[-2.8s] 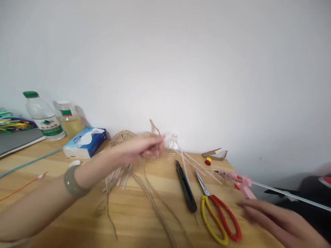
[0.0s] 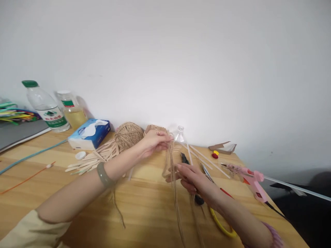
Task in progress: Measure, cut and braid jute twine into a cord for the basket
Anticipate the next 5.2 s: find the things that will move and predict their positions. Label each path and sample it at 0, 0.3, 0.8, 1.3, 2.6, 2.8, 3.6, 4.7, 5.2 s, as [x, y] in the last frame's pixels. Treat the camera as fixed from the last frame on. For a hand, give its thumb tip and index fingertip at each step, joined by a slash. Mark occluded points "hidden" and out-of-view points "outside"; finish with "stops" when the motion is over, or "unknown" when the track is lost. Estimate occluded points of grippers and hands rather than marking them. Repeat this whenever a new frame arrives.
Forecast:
bunch of cut jute twine strands: [171, 155] [168, 145] [190, 138] [169, 152] [168, 159] [169, 157] [169, 174] [166, 177] [166, 184]
left hand: [177, 138]/[171, 140] [165, 118]/[163, 120] [194, 171]/[197, 168] [169, 131]/[175, 133] [161, 130]/[165, 137] [163, 148]/[168, 157] [170, 197]/[165, 189] [161, 186]/[164, 185] unknown
right hand: [175, 166]/[172, 172] [174, 170]/[171, 172] [206, 113]/[205, 113] [180, 155]/[179, 156] [170, 170]/[168, 175] [172, 166]/[172, 172] [172, 166]/[175, 172] [172, 180]/[177, 180] unknown

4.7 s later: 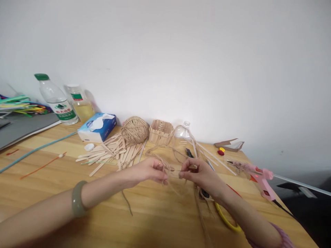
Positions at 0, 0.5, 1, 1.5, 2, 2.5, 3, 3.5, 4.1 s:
bunch of cut jute twine strands: [173, 169] [173, 177] [172, 183] [164, 150] [164, 147] [164, 137] [163, 145] [150, 157] [132, 183]

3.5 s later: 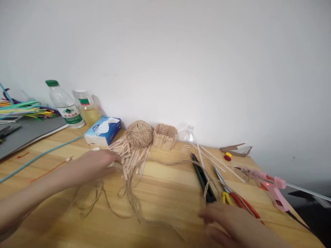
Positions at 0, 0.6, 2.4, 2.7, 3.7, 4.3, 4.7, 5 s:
bunch of cut jute twine strands: [155, 163] [137, 189] [206, 193] [175, 191] [188, 168] [194, 172] [199, 182] [199, 200]
left hand: [117, 168]/[120, 166] [132, 165]/[127, 169] [104, 143]/[100, 146] [135, 183]/[149, 175] [164, 159]/[161, 164] [186, 177]/[189, 177] [198, 202]/[192, 193] [199, 205]/[195, 205]
right hand: [209, 226]/[201, 224] [161, 211]/[158, 214] unknown

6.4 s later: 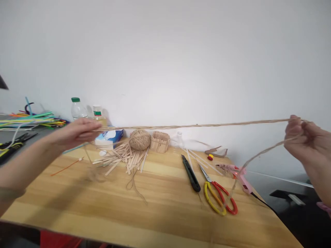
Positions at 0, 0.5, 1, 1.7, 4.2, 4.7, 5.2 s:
bunch of cut jute twine strands: [194, 125] [181, 134] [177, 184] [179, 153] [168, 147] [169, 143] [168, 133]
left hand: [102, 126]/[89, 135] [29, 104]/[33, 116] [122, 150]/[124, 147] [174, 147]/[174, 145] [149, 145]/[148, 149] [148, 141]/[147, 143] [145, 136]/[140, 143]

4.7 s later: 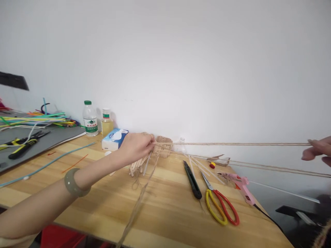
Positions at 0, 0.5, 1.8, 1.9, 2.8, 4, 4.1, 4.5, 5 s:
bunch of cut jute twine strands: [173, 148] [172, 138] [161, 155] [162, 158] [156, 147] [174, 159] [175, 159] [174, 159] [171, 159]
left hand: [153, 145]/[152, 146] [150, 139]/[145, 146] [157, 140]/[161, 146] [162, 157]/[164, 156] [156, 141]/[159, 140] [161, 176]/[162, 177] [159, 178]/[159, 177] [153, 174]/[151, 175] [149, 168]/[149, 174]

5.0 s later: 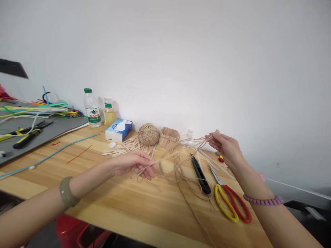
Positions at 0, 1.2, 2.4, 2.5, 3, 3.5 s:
bunch of cut jute twine strands: [178, 153] [179, 166] [160, 179] [160, 179] [157, 178] [157, 179]
left hand: [155, 163]/[156, 170] [175, 166]/[175, 162] [118, 174]/[120, 173] [140, 186]/[139, 181] [153, 188]/[149, 188] [153, 192]/[148, 184]
right hand: [212, 134]/[210, 135] [180, 164]/[176, 163] [194, 218]/[191, 224] [178, 216]/[176, 222] [166, 199]/[164, 197] [165, 167]/[162, 167]

